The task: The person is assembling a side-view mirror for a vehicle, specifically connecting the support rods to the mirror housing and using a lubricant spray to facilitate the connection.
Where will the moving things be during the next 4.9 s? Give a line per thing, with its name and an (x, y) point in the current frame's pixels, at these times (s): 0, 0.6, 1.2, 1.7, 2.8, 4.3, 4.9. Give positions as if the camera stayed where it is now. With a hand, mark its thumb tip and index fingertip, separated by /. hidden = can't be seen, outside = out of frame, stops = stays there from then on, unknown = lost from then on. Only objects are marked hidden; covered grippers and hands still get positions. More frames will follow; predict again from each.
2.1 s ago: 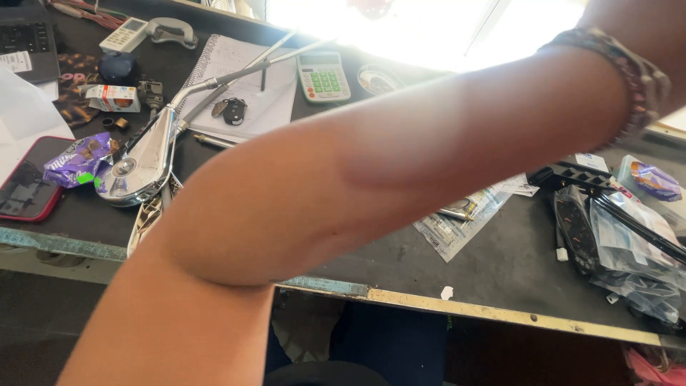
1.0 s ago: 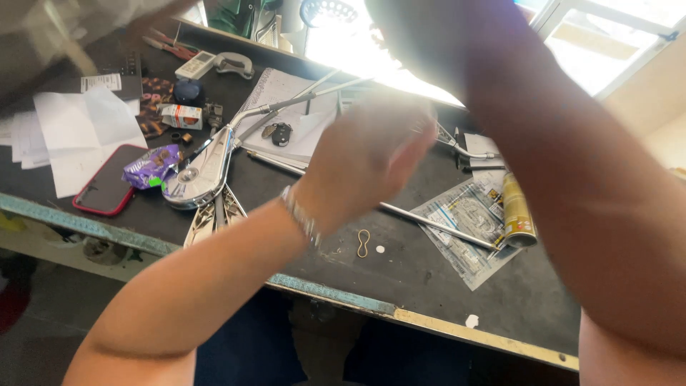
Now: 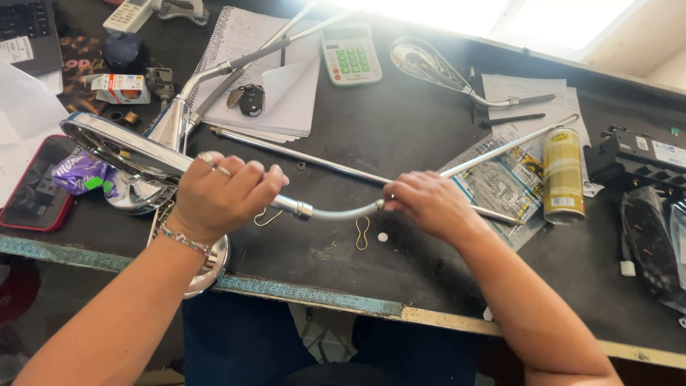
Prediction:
chrome mirror housing with attached support rod: (281, 202) (276, 245) (264, 264) (274, 254) (288, 224) stops
left hand: (269, 172)/(272, 168) (267, 244)/(255, 232) (383, 267)/(363, 256) (380, 254)/(371, 245) (381, 259)/(370, 250) (388, 260)/(368, 249) (386, 259)/(377, 240)
right hand: (386, 203)/(389, 191) (403, 213)/(390, 203) (425, 253)/(404, 247) (421, 244)/(417, 238) (400, 261)/(420, 263) (432, 269)/(434, 263) (450, 282)/(456, 277)

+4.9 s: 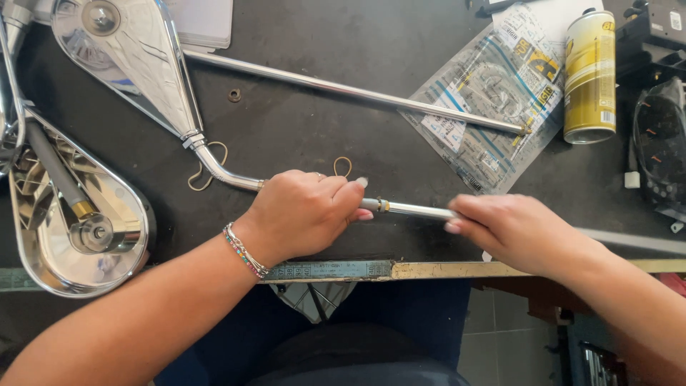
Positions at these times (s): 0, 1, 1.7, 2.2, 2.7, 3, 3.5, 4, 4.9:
chrome mirror housing with attached support rod: (238, 181) (242, 193) (253, 189) (268, 187) (271, 183) (265, 178) (270, 186) (247, 177) (236, 186)
left hand: (370, 214)/(355, 189) (349, 216)/(334, 228) (379, 244)/(342, 233) (388, 259)/(352, 240) (379, 262)/(345, 241) (372, 247)/(341, 233) (345, 238)/(341, 246) (351, 217)/(342, 224) (328, 219)/(334, 229)
right hand: (447, 227)/(453, 218) (423, 234)/(454, 247) (441, 244)/(469, 232) (451, 279)/(464, 294) (454, 263)/(484, 252) (480, 252)/(499, 235) (462, 286)/(497, 313) (459, 246)/(474, 228) (410, 229)/(445, 243)

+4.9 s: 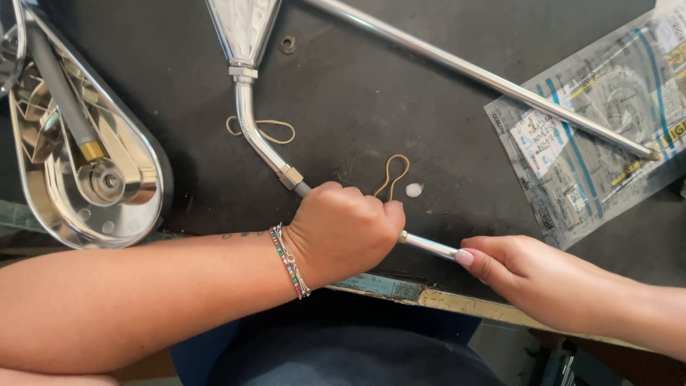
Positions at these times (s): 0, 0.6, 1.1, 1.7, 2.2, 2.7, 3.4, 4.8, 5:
chrome mirror housing with attached support rod: (270, 157) (257, 146) (259, 161) (265, 169) (288, 144) (290, 134) (257, 160) (275, 155) (273, 150)
left hand: (365, 221)/(369, 237) (384, 205)/(378, 215) (395, 238)/(381, 214) (371, 215)/(369, 222) (397, 184)/(385, 188) (396, 188)/(382, 192) (395, 214)/(383, 197) (392, 244)/(354, 233) (392, 243)/(354, 228)
right hand: (455, 258)/(491, 286) (455, 242)/(482, 241) (476, 252)/(488, 241) (464, 244)/(495, 254) (482, 213)/(514, 230) (483, 213)/(517, 227) (475, 236)/(505, 240) (443, 259)/(487, 266) (440, 255)/(483, 262)

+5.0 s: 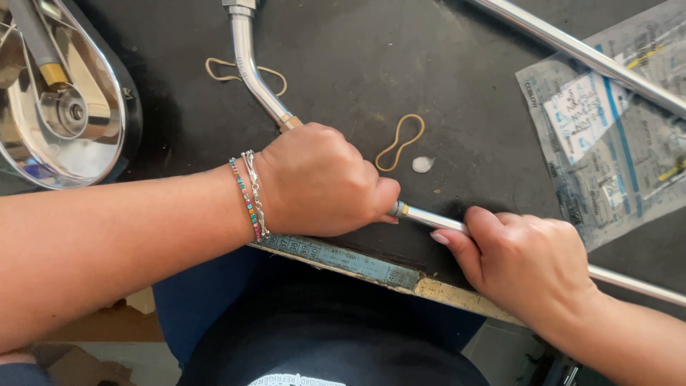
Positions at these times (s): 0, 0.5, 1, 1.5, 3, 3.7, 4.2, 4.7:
chrome mirror housing with attached support rod: (268, 101) (282, 69) (261, 61) (256, 68) (326, 10) (341, 4) (331, 23) (340, 50)
left hand: (391, 213)/(350, 194) (419, 194)/(391, 149) (376, 122)/(396, 129) (394, 142)/(398, 129) (393, 131)/(396, 122) (427, 170)/(398, 140) (436, 191)/(386, 148) (430, 201)/(389, 163)
right hand: (444, 233)/(492, 244) (493, 200)/(518, 214) (485, 206)/(453, 181) (490, 203)/(499, 173) (479, 203)/(477, 165) (514, 223)/(528, 228) (520, 209)/(567, 225) (497, 219)/(536, 239)

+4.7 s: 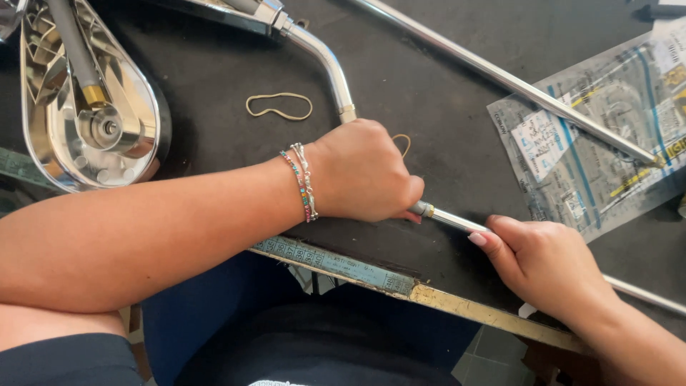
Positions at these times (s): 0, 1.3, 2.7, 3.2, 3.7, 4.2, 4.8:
chrome mirror housing with attached support rod: (340, 88) (341, 66) hidden hidden hidden outside outside
left hand: (420, 218)/(383, 185) (411, 167)/(398, 166) (161, 254)/(129, 214) outside outside/(153, 35) outside/(29, 104) outside

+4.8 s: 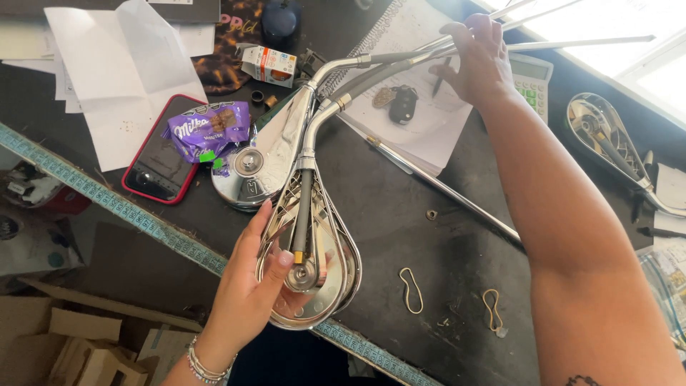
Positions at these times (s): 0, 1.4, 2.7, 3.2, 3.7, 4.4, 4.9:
tan rubber band: (412, 291) (429, 295) (436, 243) outside (245, 204) hidden hidden
tan rubber band: (492, 310) (492, 310) (438, 238) outside (251, 203) hidden hidden
left hand: (286, 253)/(268, 204) (419, 301)/(418, 262) (434, 214)/(432, 217) (454, 367)/(454, 369) (259, 183)/(255, 169) (372, 118)/(379, 93) (569, 292)/(576, 269)
right hand: (434, 68)/(446, 32) (631, 340)/(633, 337) (617, 344)/(613, 337) (610, 333)/(605, 326) (599, 320)/(595, 311) (604, 329)/(602, 322) (679, 320)/(685, 314)

